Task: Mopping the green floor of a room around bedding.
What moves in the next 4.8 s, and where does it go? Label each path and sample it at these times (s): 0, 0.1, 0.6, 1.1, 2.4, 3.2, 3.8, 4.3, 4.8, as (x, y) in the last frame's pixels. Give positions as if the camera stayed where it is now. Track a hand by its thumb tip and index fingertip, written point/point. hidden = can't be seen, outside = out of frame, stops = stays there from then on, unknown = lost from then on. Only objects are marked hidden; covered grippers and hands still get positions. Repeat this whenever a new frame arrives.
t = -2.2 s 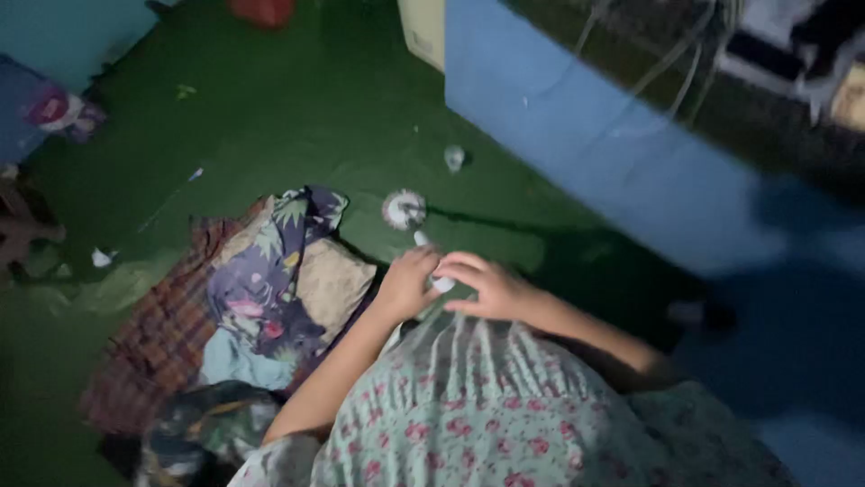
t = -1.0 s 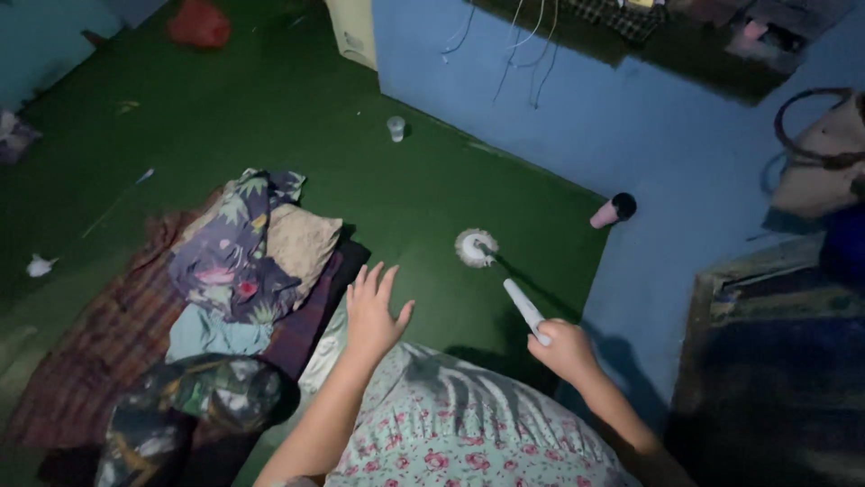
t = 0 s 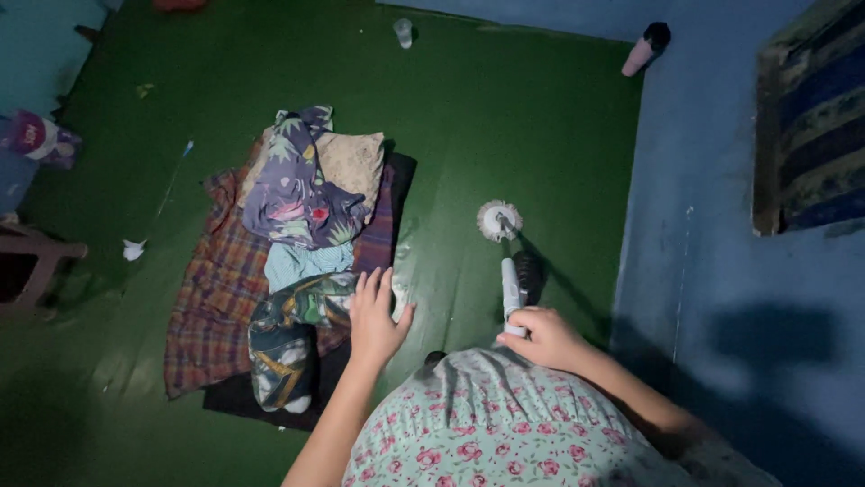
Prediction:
spin mop with white handle: (507, 261) (506, 261) (537, 154) (535, 142) (498, 156) (507, 177) (530, 266) (511, 154) (520, 161)
left hand: (412, 306)/(388, 269) (418, 308)/(394, 271) (411, 286)/(379, 257) (412, 276)/(374, 253) (394, 335)/(349, 321) (401, 330)/(357, 309) (468, 303)/(443, 263) (404, 335)/(358, 321) (392, 343)/(348, 328)
right hand: (502, 338)/(522, 334) (500, 340)/(516, 333) (538, 210)/(545, 203) (539, 199)/(545, 188) (515, 203)/(525, 194) (532, 232)/(539, 220) (553, 344)/(573, 341) (527, 202)/(537, 193) (548, 214)/(555, 207)

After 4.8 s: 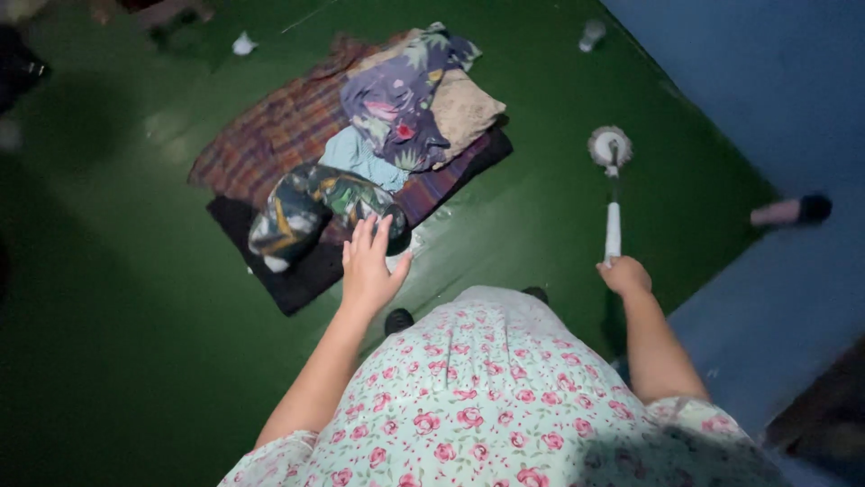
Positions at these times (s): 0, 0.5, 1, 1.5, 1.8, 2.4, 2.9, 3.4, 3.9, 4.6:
spin mop with white handle: (614, 204) (544, 287) (603, 243) (659, 194) (640, 208) (588, 294) (649, 231) (663, 208) (582, 250) (561, 161)
left hand: (409, 256)/(386, 217) (446, 266)/(452, 220) (451, 250)/(444, 206) (431, 235)/(403, 198) (438, 230)/(418, 187) (502, 262)/(517, 217) (486, 240)/(479, 194) (469, 237)/(452, 195) (472, 238)/(476, 193) (419, 238)/(399, 201)
right hand: (599, 266)/(609, 265) (510, 365)/(523, 370) (550, 289)/(564, 293) (630, 251)/(640, 245) (594, 266)/(605, 265) (536, 367)/(548, 377) (624, 285)/(633, 284) (636, 265)/(650, 265) (560, 331)/(568, 333) (565, 224)/(575, 221)

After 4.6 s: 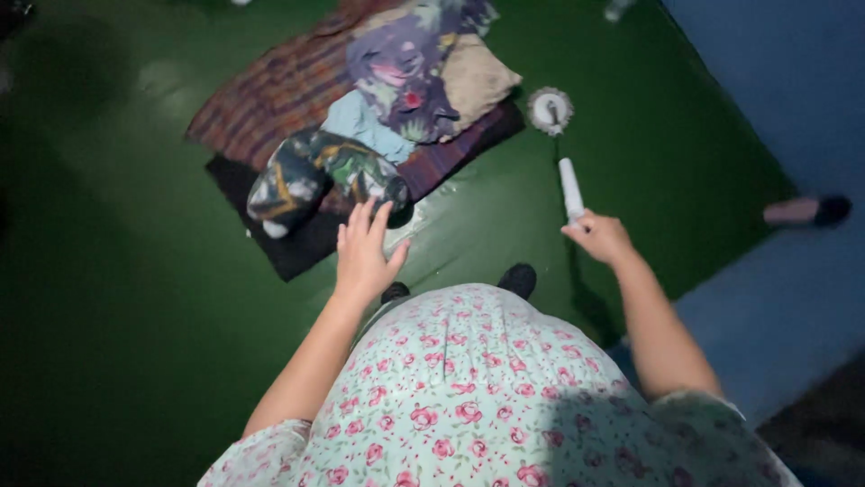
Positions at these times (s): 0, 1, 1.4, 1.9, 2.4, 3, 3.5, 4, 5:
spin mop with white handle: (565, 162) (557, 213) (523, 270) (570, 181) (576, 187) (505, 260) (459, 321) (549, 192) (521, 260)
left hand: (406, 244)/(386, 203) (372, 250)/(359, 205) (372, 267)/(363, 223) (373, 306)/(342, 271) (362, 358)/(322, 334) (309, 316)/(281, 278) (349, 316)/(340, 273) (331, 312)/(300, 279) (373, 291)/(363, 248)
right hand: (563, 231)/(574, 228) (571, 296)/(580, 297) (502, 347)/(516, 351) (560, 228)/(573, 232) (555, 245)/(570, 236) (476, 330)/(492, 328) (444, 412)/(455, 400) (537, 263)/(548, 250) (497, 340)/(510, 331)

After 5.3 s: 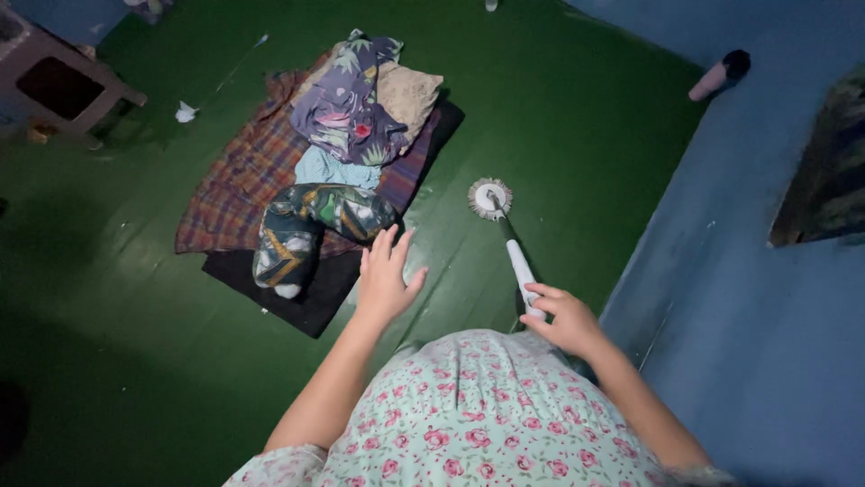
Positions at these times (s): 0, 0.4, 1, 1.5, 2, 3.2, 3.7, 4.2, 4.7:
spin mop with white handle: (512, 243) (525, 163) (519, 151) (494, 239) (495, 224) (493, 204) (461, 287) (507, 168) (492, 152)
left hand: (424, 272)/(408, 231) (423, 272)/(392, 241) (393, 323)/(354, 305) (376, 289)/(347, 255) (391, 292)/(363, 260) (343, 325)/(308, 303) (407, 312)/(387, 274) (399, 316)/(361, 293) (362, 351)/(316, 349)
right hand: (525, 322)/(534, 316) (543, 223)/(548, 214) (540, 209)/(543, 193) (502, 309)/(509, 296) (507, 294)/(512, 283) (487, 270)/(499, 265) (465, 361)/(490, 359) (516, 230)/(524, 226) (495, 208)/(501, 198)

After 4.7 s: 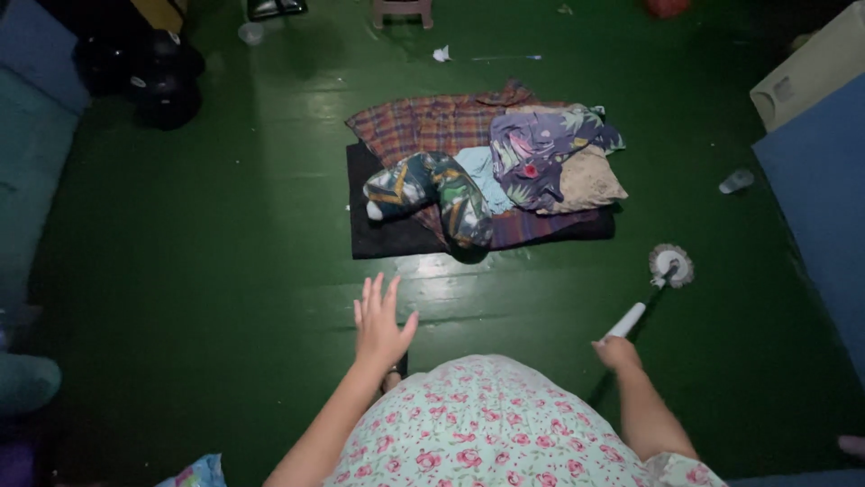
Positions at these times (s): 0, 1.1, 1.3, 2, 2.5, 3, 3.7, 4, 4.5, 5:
spin mop with white handle: (641, 306) (587, 322) (643, 305) (609, 303) (524, 332) (604, 288) (633, 296) (591, 310) (622, 298) (627, 316)
left hand: (416, 316)/(395, 277) (460, 294)/(465, 253) (457, 290)/(450, 250) (449, 286)/(442, 244) (464, 284)/(471, 242) (508, 178)/(533, 155) (495, 227)/(507, 180) (489, 220)/(499, 173) (514, 232)/(532, 188) (523, 236)/(534, 191)
right hand: (593, 343)/(605, 343) (529, 345)/(536, 356) (596, 334)/(601, 340) (548, 321)/(559, 325) (484, 354)/(496, 370) (559, 306)/(576, 317) (593, 333)/(608, 337) (544, 354)/(555, 361) (567, 332)/(577, 337) (563, 354)/(571, 366)

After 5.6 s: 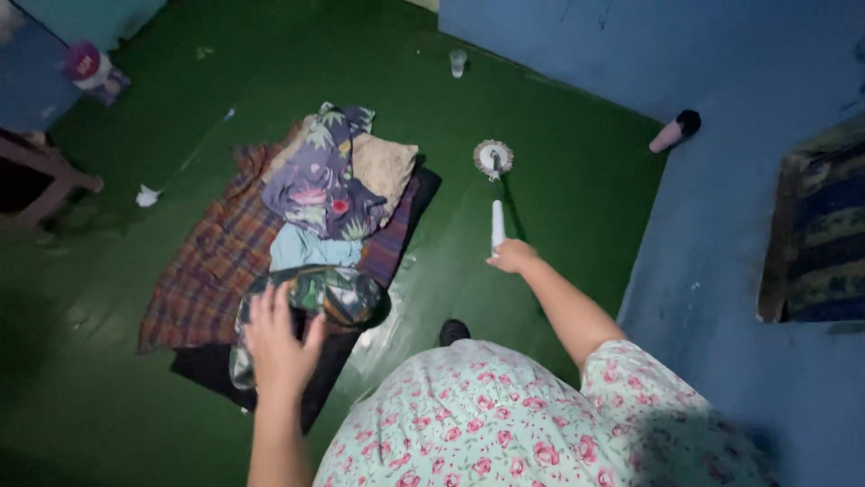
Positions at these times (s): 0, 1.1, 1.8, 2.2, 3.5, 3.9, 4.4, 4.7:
spin mop with white handle: (497, 203) (465, 332) (513, 270) (498, 302) (473, 265) (478, 266) (452, 416) (452, 404)
left hand: (319, 316)/(279, 282) (365, 337)/(364, 287) (403, 376)/(381, 332) (386, 387)/(368, 342) (327, 387)/(293, 348) (314, 389)/(277, 355) (335, 411)/(326, 364) (348, 415)/(342, 367)
right hand: (486, 262)/(497, 256) (461, 404)/(476, 401) (530, 345)/(536, 333) (511, 378)/(517, 368) (488, 326)/(496, 316) (503, 335)/(509, 323) outside outside

